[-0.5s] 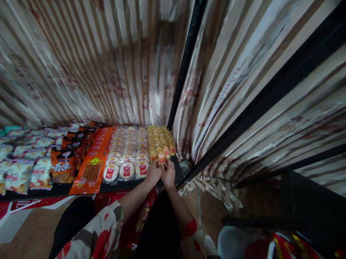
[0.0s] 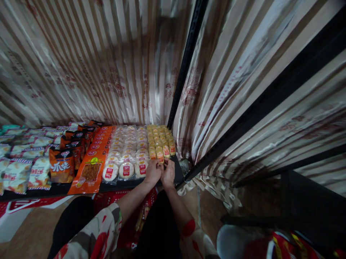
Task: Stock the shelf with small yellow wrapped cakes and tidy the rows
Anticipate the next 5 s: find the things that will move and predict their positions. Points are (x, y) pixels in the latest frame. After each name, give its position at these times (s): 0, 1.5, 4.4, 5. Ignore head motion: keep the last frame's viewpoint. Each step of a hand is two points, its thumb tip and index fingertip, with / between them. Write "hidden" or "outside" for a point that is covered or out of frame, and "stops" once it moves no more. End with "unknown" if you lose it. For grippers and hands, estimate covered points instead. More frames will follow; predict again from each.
left hand: (159, 167)/(161, 162) (154, 181)/(158, 179) unknown
right hand: (163, 166)/(163, 160) (157, 181)/(155, 174) unknown

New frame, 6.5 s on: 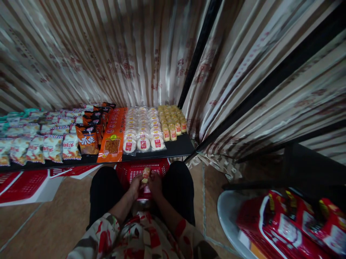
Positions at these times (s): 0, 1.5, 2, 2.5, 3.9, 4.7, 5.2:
small yellow wrapped cake: (146, 175) (163, 158) (175, 149) (181, 144) (181, 135) (178, 132) (178, 132)
left hand: (144, 179)/(145, 174) (164, 164)/(163, 159) (176, 155)/(177, 153) (181, 148)/(183, 146) unknown
right hand: (150, 178)/(149, 174) (169, 164)/(168, 158) (181, 155)/(180, 149) (185, 148)/(185, 141) (183, 140)/(187, 132) (182, 140)/(181, 132) (183, 140)/(181, 133)

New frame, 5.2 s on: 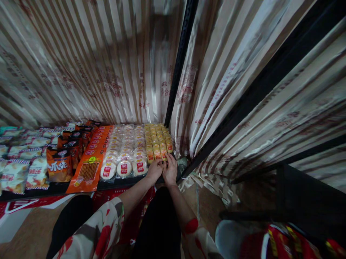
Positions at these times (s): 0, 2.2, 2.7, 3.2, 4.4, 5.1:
left hand: (163, 165)/(165, 162) (129, 209)/(133, 209) (124, 221)/(130, 222) (121, 214)/(126, 214) (107, 175)/(111, 174) (110, 146)/(113, 147)
right hand: (166, 163)/(165, 154) (132, 210)/(129, 209) unknown

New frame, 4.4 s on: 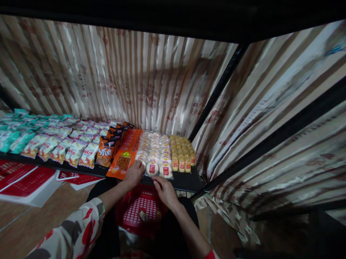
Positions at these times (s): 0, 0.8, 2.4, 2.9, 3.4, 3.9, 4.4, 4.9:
left hand: (142, 170)/(144, 170) (145, 147)/(147, 148) (145, 131)/(144, 132) (144, 134)/(146, 134) unknown
right hand: (156, 182)/(151, 179) (157, 149)/(153, 147) (152, 131)/(151, 132) (152, 130)/(152, 130) (152, 133)/(151, 134) stops

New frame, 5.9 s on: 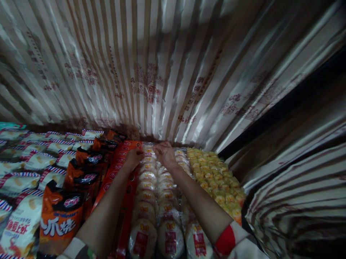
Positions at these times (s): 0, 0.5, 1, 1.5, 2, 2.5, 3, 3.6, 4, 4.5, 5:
left hand: (143, 156)/(144, 156) (142, 155)/(145, 154) (143, 153)/(145, 153) (141, 151)/(141, 150) (141, 161)/(143, 161) (140, 160)/(143, 160) (141, 159)/(143, 159) (140, 158)/(143, 158) (137, 158)/(137, 159) (142, 166)/(141, 169) (141, 168)/(141, 170)
right hand: (155, 149)/(153, 150) (154, 155)/(153, 155) (155, 155)/(152, 155) (155, 154)/(153, 154) (155, 154)/(153, 154) (154, 157)/(153, 157) (155, 161)/(154, 161) (153, 160)/(151, 160) stops

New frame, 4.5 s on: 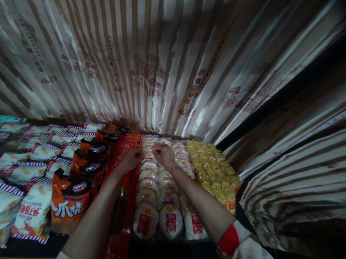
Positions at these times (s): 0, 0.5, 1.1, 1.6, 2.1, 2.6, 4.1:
right hand: (155, 150)/(153, 153) (155, 151)/(152, 152) (155, 151)/(153, 149) (156, 155)/(153, 155) (156, 160)/(155, 161) stops

